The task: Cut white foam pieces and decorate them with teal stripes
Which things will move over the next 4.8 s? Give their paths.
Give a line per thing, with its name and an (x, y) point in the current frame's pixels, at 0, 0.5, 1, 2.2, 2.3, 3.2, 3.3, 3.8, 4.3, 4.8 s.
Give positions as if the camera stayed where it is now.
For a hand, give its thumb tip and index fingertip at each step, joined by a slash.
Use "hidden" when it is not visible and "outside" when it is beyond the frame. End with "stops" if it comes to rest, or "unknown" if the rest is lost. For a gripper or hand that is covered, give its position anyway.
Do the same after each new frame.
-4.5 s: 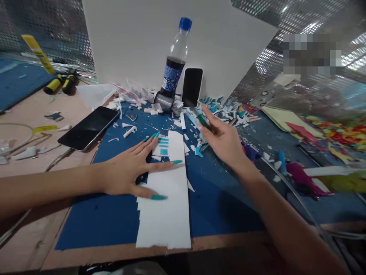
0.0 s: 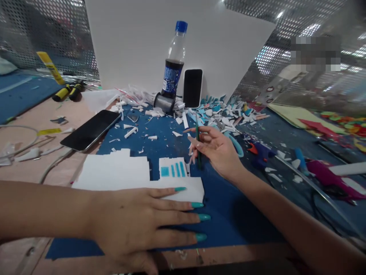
green pencil: (198, 141) (206, 151) (211, 120) (197, 153) (197, 152) (199, 156) (199, 156) (199, 157) stops
left hand: (157, 272)/(194, 240) (142, 269)/(200, 243) outside/(197, 244) (152, 266)/(194, 236) (152, 266)/(195, 238) (141, 274)/(197, 235) outside/(197, 235) (149, 272)/(197, 236) (160, 265)/(199, 236) (162, 260)/(198, 236)
right hand: (191, 141)/(190, 130) (201, 137)/(194, 133) (245, 112)/(190, 129) (171, 152)/(184, 165) (171, 153)/(184, 164) (170, 157)/(185, 167) (171, 157)/(185, 168) (172, 158)/(183, 168) (174, 158)/(186, 168) (176, 157)/(188, 169)

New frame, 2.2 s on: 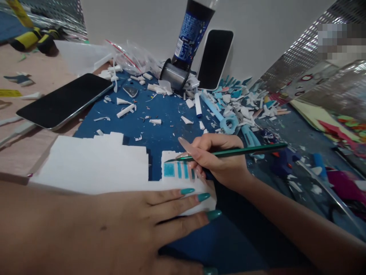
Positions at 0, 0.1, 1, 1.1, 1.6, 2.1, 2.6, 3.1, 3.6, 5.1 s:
green pencil: (226, 153) (226, 153) (228, 158) (227, 158) (226, 159) (226, 157) (230, 159) (233, 158) (239, 154) (237, 159)
right hand: (185, 147)/(201, 166) (184, 147)/(201, 166) (182, 152)/(201, 169) (183, 153)/(200, 170) (183, 154)/(197, 169) (187, 154)/(203, 170) (189, 153)/(205, 172) (192, 152)/(211, 172) (198, 146)/(210, 169) (193, 154)/(208, 174)

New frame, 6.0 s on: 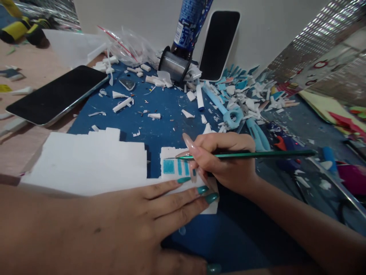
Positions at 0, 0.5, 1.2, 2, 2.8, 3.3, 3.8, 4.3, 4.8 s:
green pencil: (239, 156) (239, 156) (237, 154) (249, 171) (249, 173) (247, 176) (246, 175) (251, 175) (255, 174)
right hand: (189, 147)/(207, 171) (190, 147)/(209, 171) (188, 149)/(208, 170) (192, 162)/(210, 189) (190, 162)/(210, 189) (186, 166)/(213, 189) (188, 165)/(219, 186) (191, 166)/(220, 186) (196, 165)/(228, 186)

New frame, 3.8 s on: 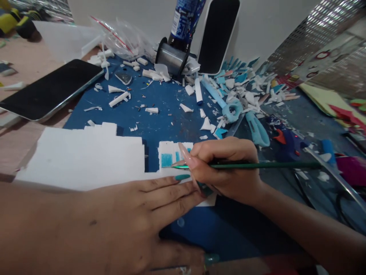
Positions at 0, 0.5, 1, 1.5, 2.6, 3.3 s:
green pencil: (245, 166) (249, 166) (254, 164) (256, 163) (250, 166) (259, 159)
left hand: outside/(206, 254) (165, 270)/(207, 253) (166, 273)/(207, 254) outside/(207, 256) outside/(207, 253) outside/(206, 250)
right hand: (187, 158)/(218, 178) (190, 159)/(219, 178) (194, 158)/(226, 177) (195, 158)/(235, 175) (186, 160)/(209, 182) (194, 153)/(224, 176)

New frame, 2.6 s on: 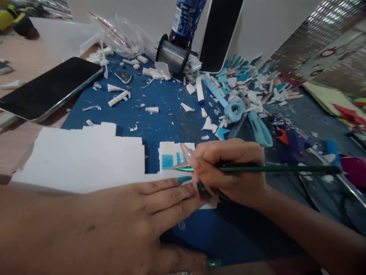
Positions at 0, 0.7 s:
green pencil: (254, 169) (265, 162)
right hand: (187, 161)/(211, 185) (196, 154)/(227, 179)

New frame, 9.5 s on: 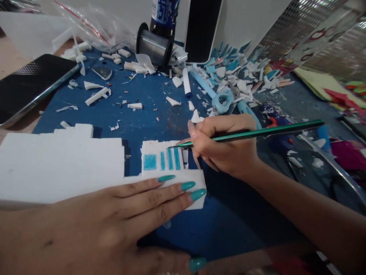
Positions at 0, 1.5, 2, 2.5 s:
right hand: (184, 134)/(207, 160) (190, 129)/(211, 156) (188, 127)/(211, 156) (178, 134)/(208, 160)

